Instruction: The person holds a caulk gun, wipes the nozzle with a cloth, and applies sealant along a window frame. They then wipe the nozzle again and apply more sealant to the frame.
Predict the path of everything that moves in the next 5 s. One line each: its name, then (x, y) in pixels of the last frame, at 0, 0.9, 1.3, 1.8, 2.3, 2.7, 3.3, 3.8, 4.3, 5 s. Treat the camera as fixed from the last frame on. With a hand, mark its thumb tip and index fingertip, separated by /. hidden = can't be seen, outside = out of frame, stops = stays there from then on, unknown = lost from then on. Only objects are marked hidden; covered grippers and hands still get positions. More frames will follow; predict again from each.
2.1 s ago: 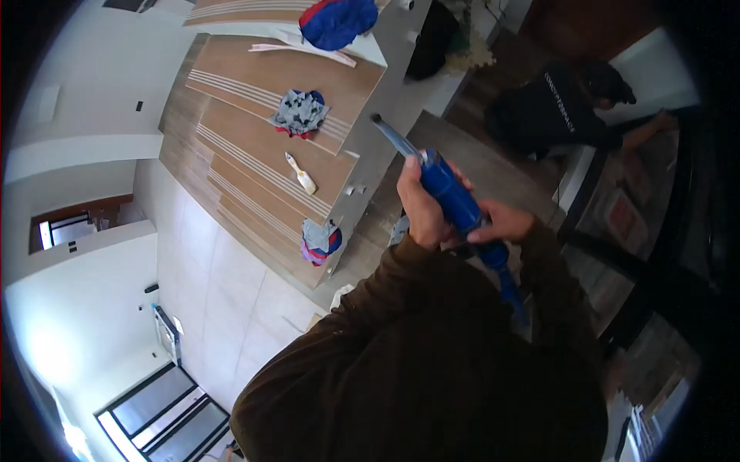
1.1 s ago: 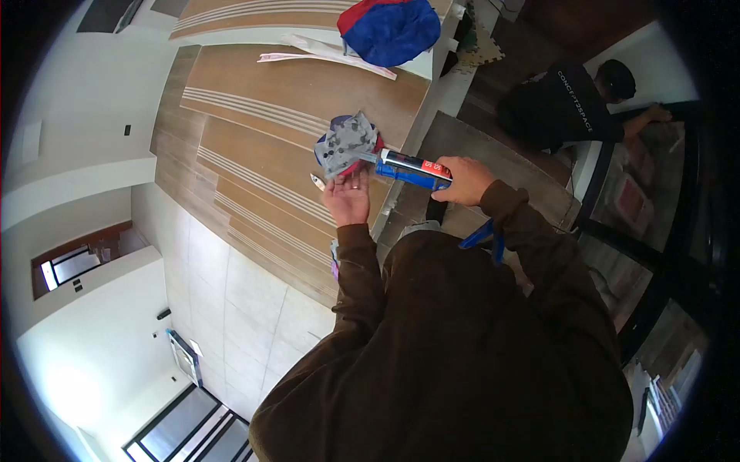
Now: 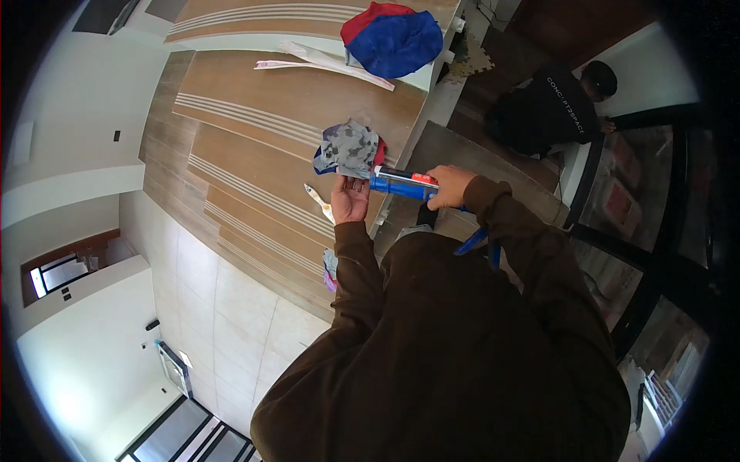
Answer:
blue caulk gun with sealant tube: (430, 189) (478, 202) (509, 210) (493, 176) (463, 119) (489, 114) (499, 122) (531, 128) (544, 83) (573, 83)
grey patterned cloth: (350, 148) (349, 120) (349, 120) (349, 120) (349, 120) (349, 120) (349, 120) (349, 120) (349, 120) hidden
left hand: (338, 172)/(347, 164) (321, 159)/(331, 159) (479, 196)/(476, 184) (491, 152)/(492, 154) (458, 98)/(458, 98) (486, 101)/(484, 92) (501, 117)/(499, 107) (537, 131)/(536, 118) (548, 91)/(547, 79) unknown
right hand: (432, 207)/(431, 183) (479, 224)/(469, 202) (503, 227)/(510, 197) (540, 227)/(548, 224) (454, 282)/(447, 286) (468, 274)/(463, 276) (481, 272)/(479, 271) (613, 185)/(608, 172) (629, 146)/(621, 135) unknown

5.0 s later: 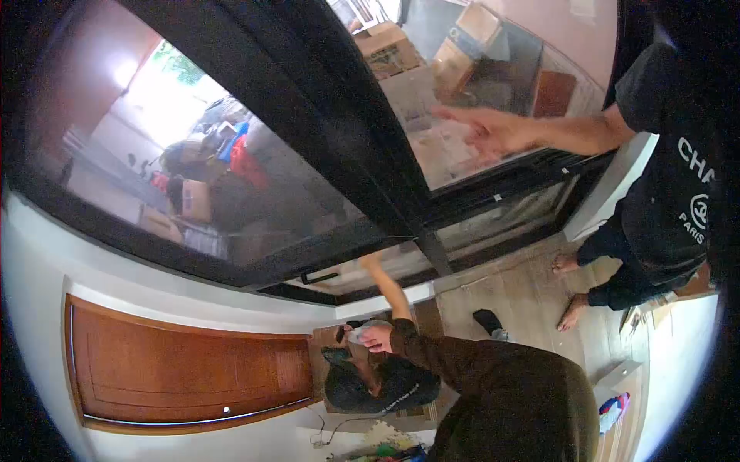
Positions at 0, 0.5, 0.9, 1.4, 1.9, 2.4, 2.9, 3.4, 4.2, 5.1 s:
blue caulk gun with sealant tube: (411, 453) (387, 432) (391, 433) (392, 432) (399, 439) (393, 422) (394, 417) (397, 421) stops

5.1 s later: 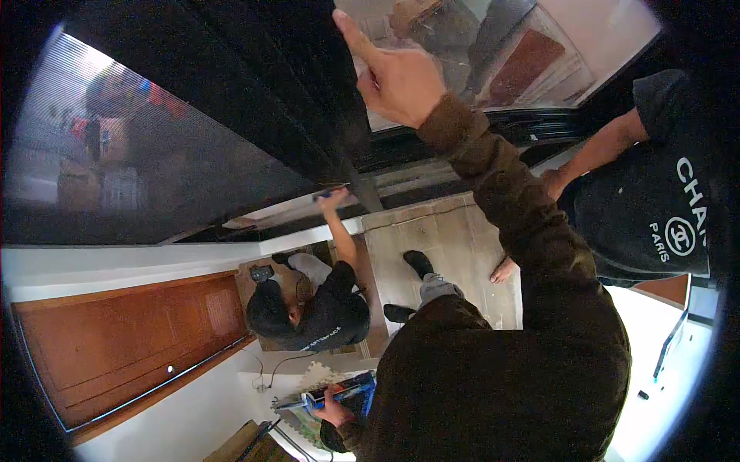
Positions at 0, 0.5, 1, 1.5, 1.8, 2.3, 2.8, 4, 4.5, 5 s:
blue caulk gun with sealant tube: (342, 390) (342, 391) (344, 391) (341, 389) (332, 387) (296, 386) (273, 274) (415, 202) (393, 206) (549, 191)
left hand: (329, 390)/(316, 387) (330, 391)/(312, 390) (330, 390)/(319, 389) (328, 388)/(312, 387) (319, 384)/(303, 384) (287, 381)/(272, 378) (256, 265)/(258, 260) (348, 161)/(383, 164) (347, 156)/(378, 165) (540, 132)/(542, 140)
right hand: (366, 73)/(342, 10) (371, 72)/(349, 9) (376, 72)/(355, 11) (373, 84)/(353, 28) (343, 75)/(320, 20) (445, 278)/(445, 261) (475, 304)/(479, 296) (466, 259)/(463, 212) (436, 260)/(434, 222) (562, 268)/(539, 252)

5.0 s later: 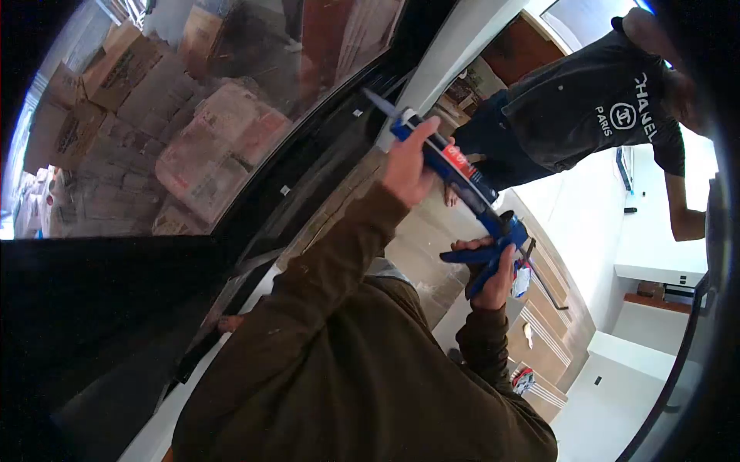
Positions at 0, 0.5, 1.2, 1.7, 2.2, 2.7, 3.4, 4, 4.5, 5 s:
blue caulk gun with sealant tube: (462, 181) (478, 136) (463, 101) (458, 99) (449, 214) (472, 357) (473, 416) (423, 450) (424, 453) (416, 450)
left hand: (425, 123)/(428, 126) (453, 85)/(452, 93) (439, 62)/(446, 74) (430, 59)/(438, 68) (449, 169)/(448, 173) (493, 347)/(491, 334) (459, 290)/(456, 292) (432, 276)/(422, 275) (427, 298)/(415, 292) (426, 355)/(419, 349)
right hand: (510, 246)/(479, 241) (508, 180)/(490, 181) (483, 135)/(469, 136) (475, 128)/(464, 131) (453, 262)/(436, 263) (455, 370)/(474, 365) (483, 409)/(480, 417) (423, 443)/(425, 453) (422, 448)/(421, 460) (418, 444)/(418, 454)

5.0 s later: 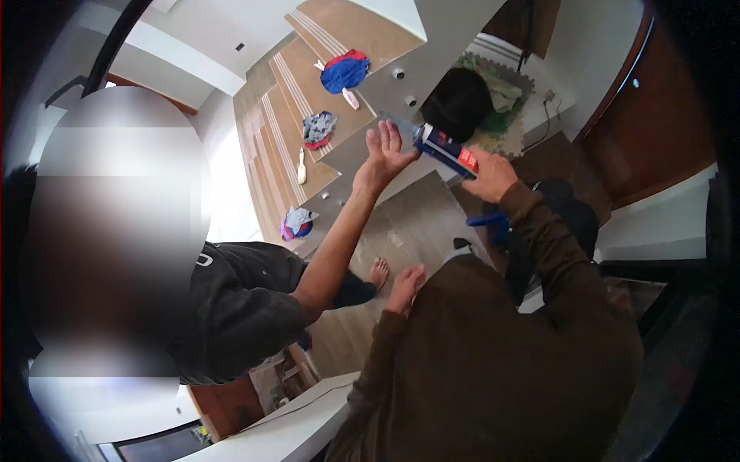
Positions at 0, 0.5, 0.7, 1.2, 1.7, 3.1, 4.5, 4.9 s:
blue caulk gun with sealant tube: (472, 169) (438, 156) (414, 147) (386, 141) (372, 142) (368, 141) (391, 257) (354, 363)
left hand: (416, 267)/(421, 268) (330, 179)/(340, 179) (308, 160)/(316, 161) (296, 154)/(304, 155) (303, 147)/(309, 144) (330, 138)/(331, 140) (369, 294)/(378, 288) (350, 394)/(356, 389)
right hand: (467, 181)/(472, 158) (432, 164)/(438, 149) (409, 158)/(416, 142) (381, 151)/(387, 136) (368, 152)/(373, 138) (369, 146)/(371, 137) (369, 248)/(366, 241) (381, 322)/(364, 316)

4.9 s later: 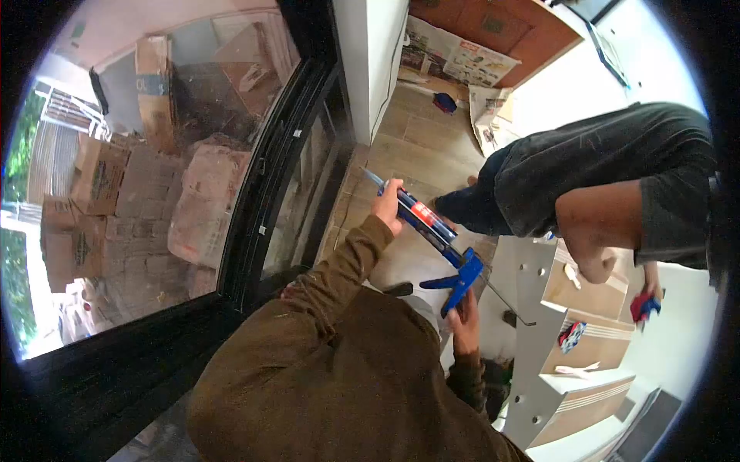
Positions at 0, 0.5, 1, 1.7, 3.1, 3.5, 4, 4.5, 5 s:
blue caulk gun with sealant tube: (434, 230) (404, 152) (372, 81) (364, 71) (347, 92) (350, 89) (355, 84) stops
left hand: (399, 181)/(399, 190) (355, 111)/(365, 120) (337, 59)/(348, 62) (330, 53)/(341, 55) (303, 74)/(317, 76) (304, 71)/(315, 73) stops
right hand: (452, 310)/(466, 287) (449, 200)/(437, 199) (397, 109)/(394, 117) (382, 90)/(383, 97) (369, 121)/(375, 126) (365, 123)/(372, 129) (373, 114)/(381, 123) stops

